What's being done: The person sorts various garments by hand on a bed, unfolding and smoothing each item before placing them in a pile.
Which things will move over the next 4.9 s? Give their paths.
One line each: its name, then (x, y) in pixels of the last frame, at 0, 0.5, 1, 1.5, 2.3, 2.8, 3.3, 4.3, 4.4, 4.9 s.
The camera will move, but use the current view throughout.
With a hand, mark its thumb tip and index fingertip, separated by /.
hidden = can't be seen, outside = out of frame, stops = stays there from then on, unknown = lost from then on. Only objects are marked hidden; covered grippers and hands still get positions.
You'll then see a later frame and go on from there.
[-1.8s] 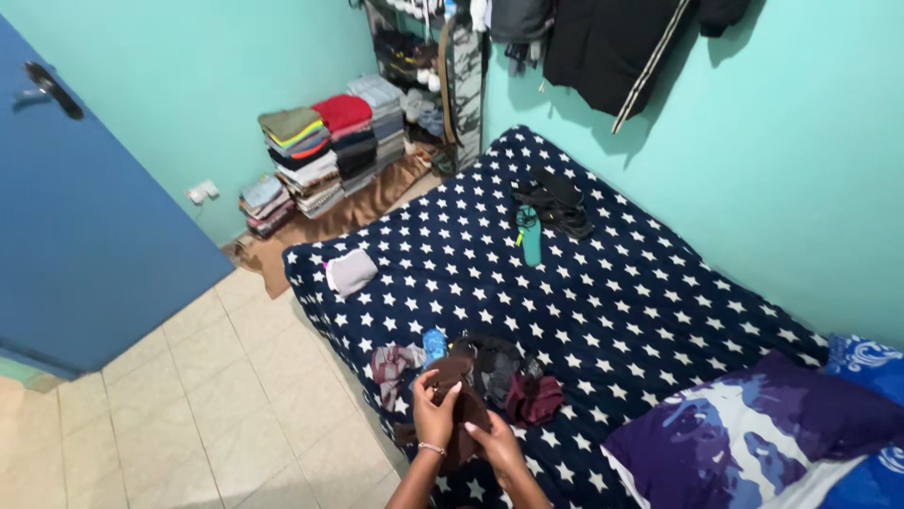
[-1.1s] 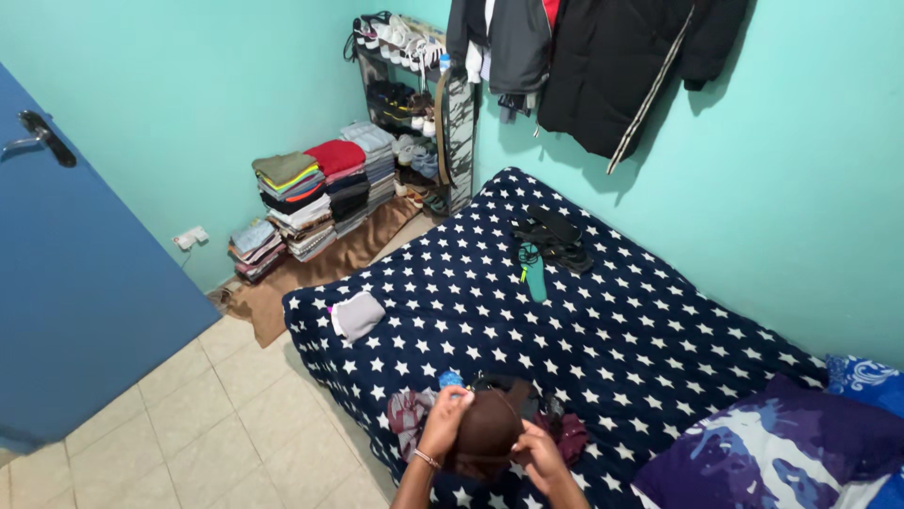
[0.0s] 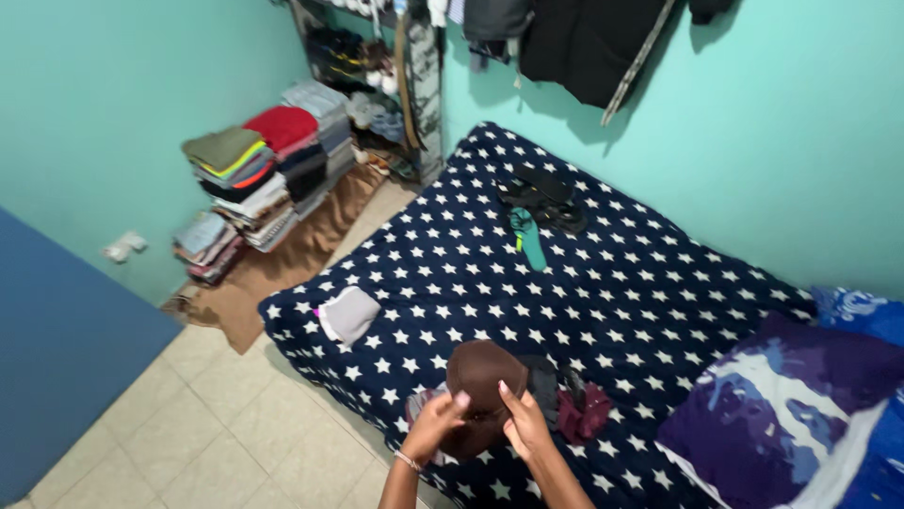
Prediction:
brown bra: (482, 389) (464, 408) (472, 417) (456, 412) stops
maroon bra: (582, 411) (579, 406) (576, 409) (541, 385) (491, 377) (483, 370) (484, 387) (462, 439) (465, 449) (519, 474)
left hand: (463, 395)/(470, 396) (458, 401)/(460, 415) (462, 433)/(452, 437) (530, 378)/(535, 380) (464, 341)/(478, 357) (448, 338)/(444, 370) (442, 345)/(468, 351) (485, 391)/(477, 395) (499, 405)/(482, 417) (483, 391)/(481, 395)
right hand: (504, 384)/(494, 370) (549, 403)/(553, 402) (568, 398)/(575, 401) (565, 423)/(563, 404) (524, 374)/(510, 365) (508, 364)/(492, 369) (511, 378)/(497, 373) (511, 400)/(525, 371) (506, 434)/(505, 377) (533, 456)/(534, 454)

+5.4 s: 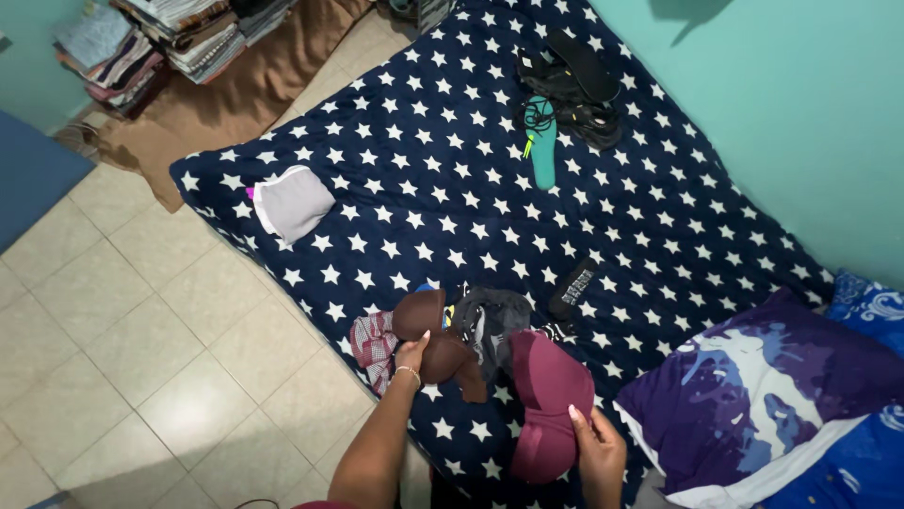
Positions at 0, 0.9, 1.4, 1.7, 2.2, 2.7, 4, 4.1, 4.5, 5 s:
brown bra: (434, 339) (455, 358) (475, 390) (486, 398) (493, 371) (498, 389) (528, 454) (531, 458) (554, 443) (525, 437)
maroon bra: (548, 404) (568, 407) (532, 406) (525, 362) (546, 374) (539, 410) (490, 416) (503, 414) (535, 428) hidden
left hand: (431, 322)/(437, 330) (425, 332)/(434, 323) (464, 377)/(474, 347) (490, 367)/(492, 343) (489, 379)/(473, 364) (508, 393)/(499, 370) (476, 432)/(504, 401) (488, 448)/(511, 414) (527, 450)/(529, 426) (523, 459)/(517, 430)
right hand: (573, 411)/(571, 400) (585, 417)/(595, 401) (536, 394)/(545, 376) (519, 374)/(508, 360) (524, 389)/(507, 366) (499, 414)/(504, 411) (549, 393)/(528, 377) (559, 370)/(543, 366) (618, 400)/(588, 389) (569, 373)/(580, 347)

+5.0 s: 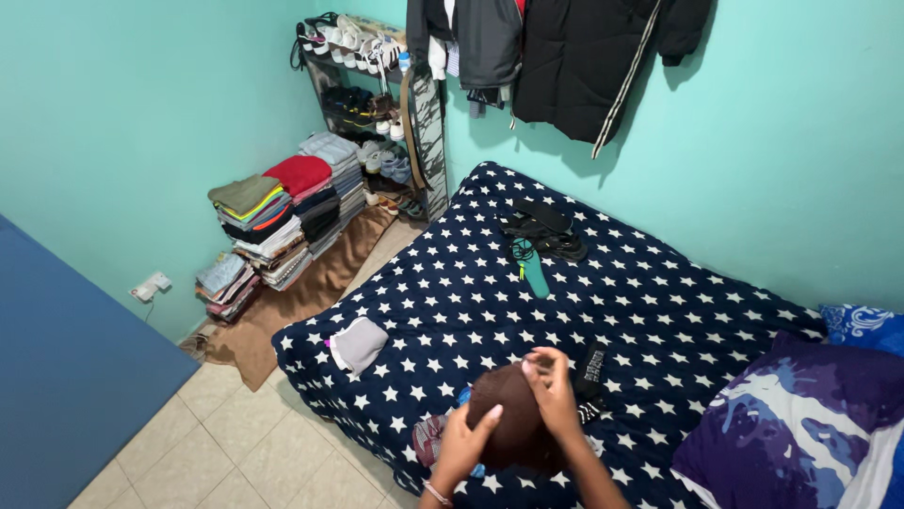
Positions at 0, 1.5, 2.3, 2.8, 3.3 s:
brown bra: (508, 414) (501, 444) (491, 435) (452, 428) (414, 396)
maroon bra: hidden (480, 427) (481, 489) (481, 459) (442, 414)
left hand: (500, 411)/(501, 408) (471, 401)/(489, 397) (458, 422)/(476, 417) (412, 414)/(419, 420) (372, 395)/(409, 389)
right hand: (530, 367)/(536, 353) (535, 438)/(519, 410) (517, 411)/(505, 399) (475, 411)/(469, 410) (435, 379)/(428, 376)

